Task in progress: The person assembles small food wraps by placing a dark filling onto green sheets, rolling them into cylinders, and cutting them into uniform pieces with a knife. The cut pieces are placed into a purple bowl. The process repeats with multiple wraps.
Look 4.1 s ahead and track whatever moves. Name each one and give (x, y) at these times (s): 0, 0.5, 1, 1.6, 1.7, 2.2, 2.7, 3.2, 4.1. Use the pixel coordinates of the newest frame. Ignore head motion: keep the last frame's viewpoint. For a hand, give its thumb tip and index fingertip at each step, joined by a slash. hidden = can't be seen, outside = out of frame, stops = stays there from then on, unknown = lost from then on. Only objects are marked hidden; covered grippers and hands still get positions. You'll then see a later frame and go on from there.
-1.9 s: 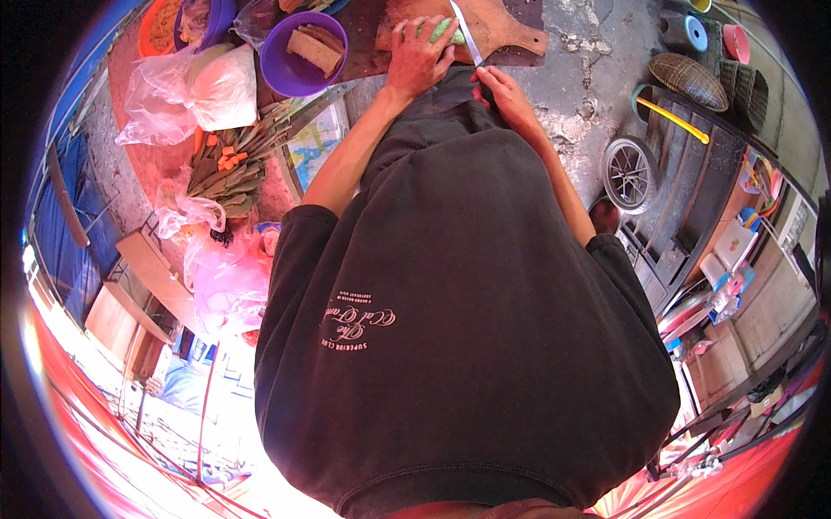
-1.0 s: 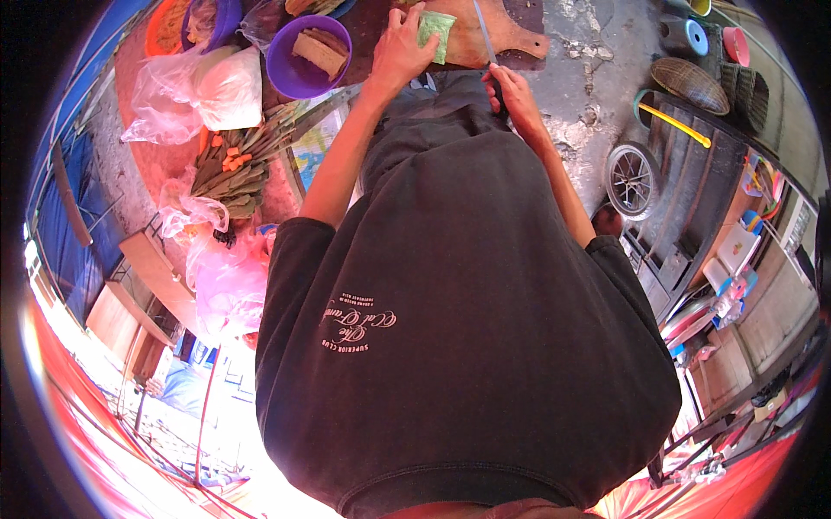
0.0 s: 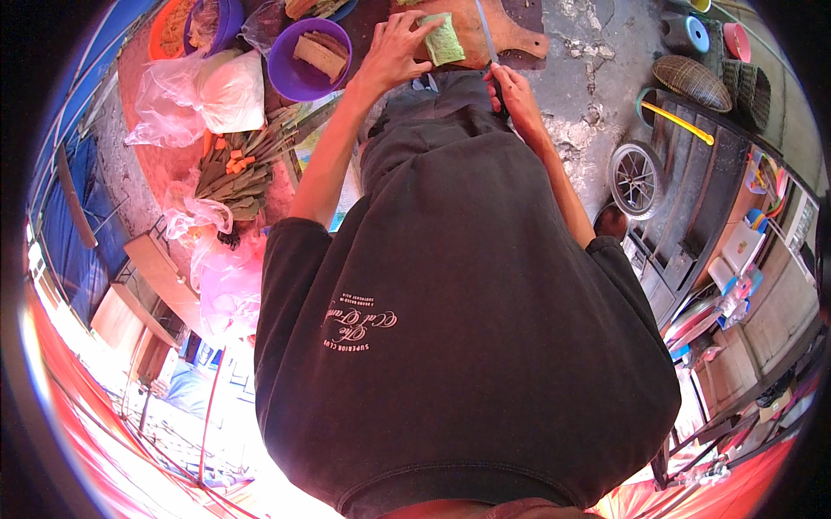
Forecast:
black-handled knife: (488, 39) (497, 42) (500, 41) (488, 39) (483, 40) (475, 46) (471, 46) (471, 43) (477, 42)
folded green bread slice: (443, 40) (458, 34) (460, 33) (456, 27) (456, 28) (454, 26) stops
left hand: (430, 62)/(445, 20) (461, 55)/(455, 18) (466, 54)/(475, 35) (465, 38)/(467, 24) (465, 40)/(469, 25) (466, 36)/(466, 18) (466, 38)/(469, 19) (469, 44)/(472, 24) (467, 41)/(475, 22)
right hand: (493, 66)/(485, 81) (498, 63)/(487, 77) (500, 61)/(488, 75) (486, 67)/(476, 75) (481, 69)/(473, 77) (471, 71)/(463, 81) (465, 68)/(453, 86) (466, 67)/(453, 86) (477, 66)/(470, 84)

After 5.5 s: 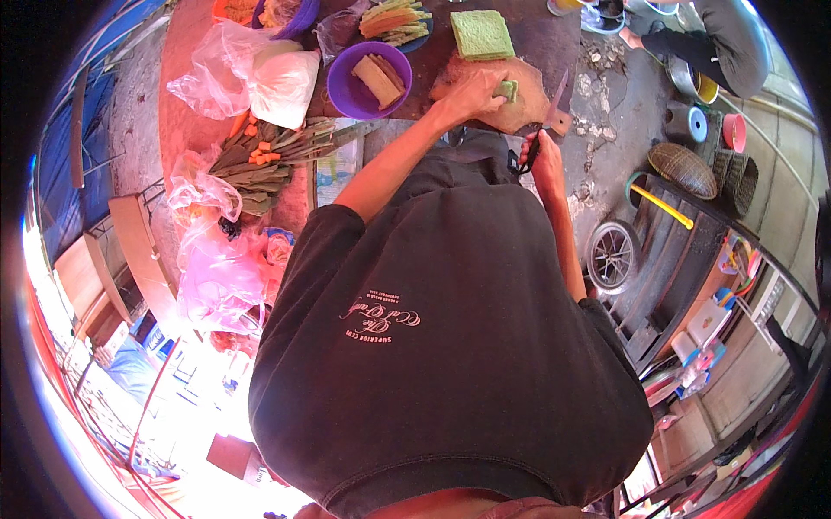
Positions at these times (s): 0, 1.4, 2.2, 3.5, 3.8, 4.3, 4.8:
black-handled knife: (549, 117) (360, 57) (357, 58) (524, 77) (525, 81) (529, 92) (534, 90)
folded green bread slice: (505, 91) (371, 84) (371, 85) (383, 77) stops
flat green bread slice: (482, 34) (482, 34) (482, 34) (487, 37) (484, 33) (490, 39) (500, 86)
left hand: (505, 100)/(503, 82) (367, 70)/(356, 60) (356, 79)/(360, 78) (479, 51)/(478, 34) (475, 55)/(477, 37) (495, 60)/(493, 50) (496, 113)/(499, 102)
right hand: (542, 130)/(526, 139) (382, 95)/(396, 81) (380, 93)/(388, 81) (514, 109)/(509, 111) (514, 111)/(508, 112) (535, 85)/(517, 88) (518, 94)/(521, 102)

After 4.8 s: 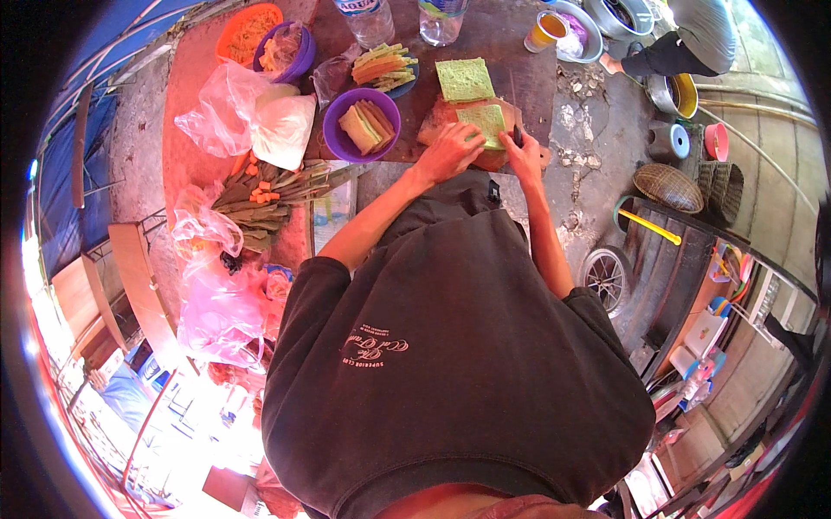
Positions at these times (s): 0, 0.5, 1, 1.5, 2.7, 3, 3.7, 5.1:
black-handled knife: (515, 127) (506, 92) (456, 74) (466, 76) stops
plastic bag of dark sprinkles: (332, 77) (332, 77) (332, 77) (339, 70) (533, 138) (518, 140) (509, 137) (524, 148)
left hand: (480, 152)/(482, 141) (479, 152)/(478, 139) (389, 66)/(387, 63) (327, 73)/(317, 69) (470, 99)/(467, 99) (462, 110)/(461, 109) (445, 110)/(447, 112) (443, 108)/(445, 112)
right hand: (500, 132)/(504, 139) (511, 113)/(518, 111) (477, 86)/(482, 80) (492, 94)/(498, 80) (524, 121)/(528, 122) (519, 124)/(528, 126) (506, 122)/(519, 122) (536, 132)/(526, 133)

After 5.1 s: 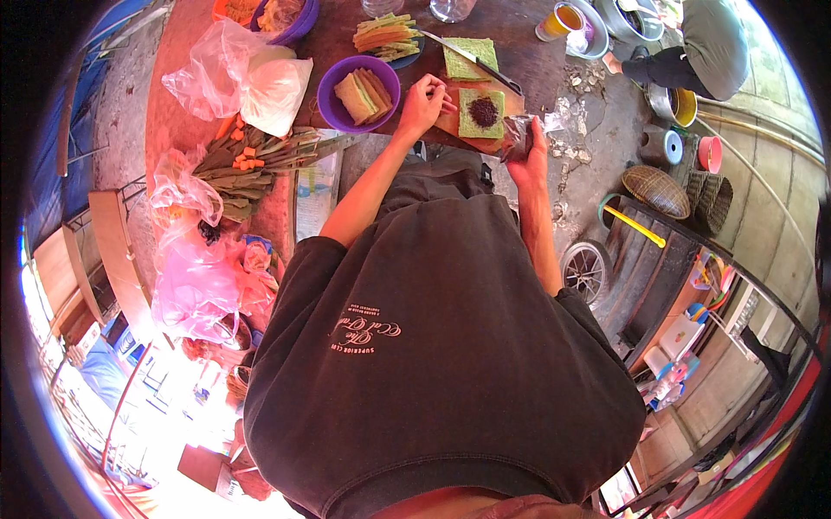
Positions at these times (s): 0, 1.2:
left hand: (444, 85)/(445, 89) (522, 128)/(512, 124)
right hand: (537, 120)/(526, 119) (540, 114)/(509, 105)

